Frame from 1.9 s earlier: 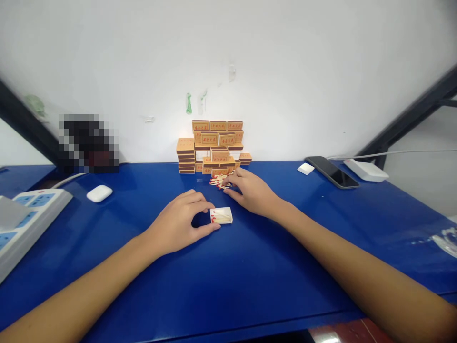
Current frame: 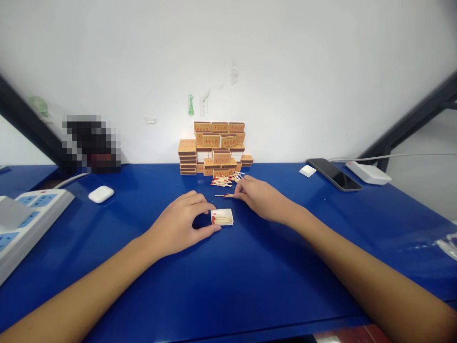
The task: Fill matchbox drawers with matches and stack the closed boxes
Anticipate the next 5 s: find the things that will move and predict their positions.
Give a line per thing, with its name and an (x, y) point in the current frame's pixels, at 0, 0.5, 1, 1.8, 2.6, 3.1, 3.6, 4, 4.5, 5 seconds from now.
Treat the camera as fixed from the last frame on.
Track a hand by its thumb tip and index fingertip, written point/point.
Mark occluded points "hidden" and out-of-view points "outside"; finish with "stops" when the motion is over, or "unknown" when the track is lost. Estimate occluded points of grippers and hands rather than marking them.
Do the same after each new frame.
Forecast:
white matchbox drawer: (222, 217) (221, 216) (220, 216) (220, 215) (220, 215) (220, 218) (222, 218) (222, 216) (221, 215) (217, 206)
red-tipped wooden match: (231, 196) (221, 214) (220, 216) hidden hidden hidden hidden hidden hidden hidden
left hand: (219, 226)/(217, 212) (218, 224)/(215, 213) (219, 224)/(216, 213) (219, 224)/(215, 212) (218, 224)/(216, 212) (220, 226)/(217, 215) (220, 227)/(216, 215) (220, 225)/(216, 215) (218, 224)/(215, 214) (215, 214)/(211, 206)
right hand: (237, 193)/(238, 198) (227, 210)/(229, 216) (225, 215)/(226, 212) (231, 212)/(230, 219) (228, 213)/(227, 219) (227, 215)/(228, 219) (227, 201)/(226, 203) (220, 195)/(222, 199) (224, 194)/(222, 202) (226, 193)/(225, 194)

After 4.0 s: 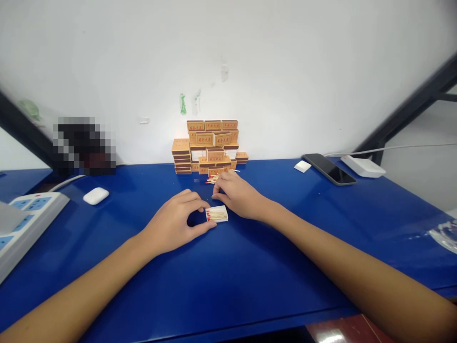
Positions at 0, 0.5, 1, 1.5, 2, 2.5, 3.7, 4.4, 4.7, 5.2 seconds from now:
white matchbox drawer: (216, 214) (215, 213) (211, 204) (216, 214) stops
red-tipped wooden match: hidden hidden hidden hidden (230, 182) (229, 188) (215, 212) (216, 212) (217, 214) hidden
left hand: (214, 223)/(210, 214) (213, 222)/(210, 212) (209, 212)/(205, 205) (212, 221)/(211, 211) stops
right hand: (214, 194)/(217, 198) (217, 192)/(216, 200) (219, 191)/(219, 192) (234, 181)/(238, 177) (233, 181)/(237, 184) (231, 189)/(236, 192) (221, 211)/(221, 216) (222, 210)/(224, 212) (229, 213)/(229, 216) (225, 199)/(228, 204)

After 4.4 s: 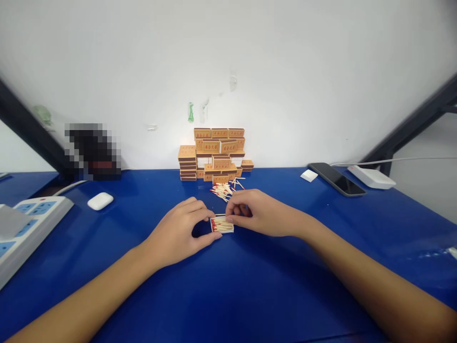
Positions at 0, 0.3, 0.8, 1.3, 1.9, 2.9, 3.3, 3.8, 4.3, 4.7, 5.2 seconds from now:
red-tipped wooden match: hidden hidden hidden (238, 199) (239, 202) (222, 222) hidden hidden hidden hidden hidden
red-tipped wooden match: hidden hidden hidden hidden hidden hidden hidden (236, 207) (219, 224) hidden hidden
red-tipped wooden match: hidden hidden hidden hidden hidden hidden hidden hidden hidden (220, 197) (229, 209)
right hand: (229, 220)/(231, 222) (236, 224)/(236, 227) (232, 209)/(235, 213) (242, 200)/(247, 199) (244, 200)/(247, 205) (229, 223)/(230, 226) (226, 222)/(229, 227) (241, 204)/(245, 205) (225, 222)/(229, 226) (221, 199)/(228, 201) (233, 207)/(238, 214)

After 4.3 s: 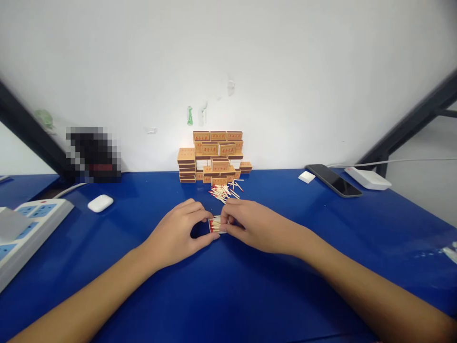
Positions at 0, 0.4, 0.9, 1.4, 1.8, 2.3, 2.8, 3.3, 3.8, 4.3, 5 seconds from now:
red-tipped wooden match: hidden (218, 198) (228, 210) hidden hidden hidden hidden hidden hidden hidden hidden
red-tipped wooden match: hidden hidden hidden hidden hidden (233, 194) (218, 222) hidden hidden hidden hidden
right hand: (224, 223)/(228, 227) (220, 200)/(226, 202) (231, 208)/(237, 214) (233, 205)/(236, 207) (234, 202)/(236, 208) (239, 193)/(240, 195) (223, 221)/(223, 225) (223, 228)/(224, 231) (219, 230)/(222, 233) (222, 224)/(225, 228) (220, 234)/(222, 235)

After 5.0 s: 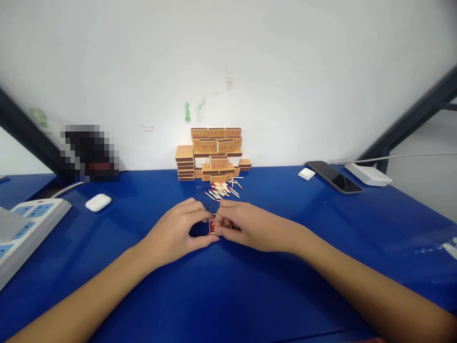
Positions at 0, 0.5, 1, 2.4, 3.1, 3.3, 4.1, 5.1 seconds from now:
right hand: (218, 232)/(220, 233) (217, 232)/(220, 235) (218, 234)/(222, 237) (224, 220)/(230, 223) (227, 222)/(229, 227) (230, 202)/(233, 205) (228, 208)/(231, 213) (227, 211)/(233, 212)

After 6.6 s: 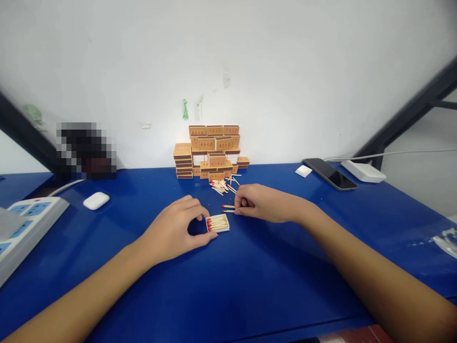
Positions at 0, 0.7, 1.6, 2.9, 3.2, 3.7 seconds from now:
right hand: (236, 212)/(240, 213) (236, 210)/(238, 211) (236, 198)/(227, 193) (231, 211)/(238, 211) (232, 214)/(239, 216) (234, 213)/(241, 218)

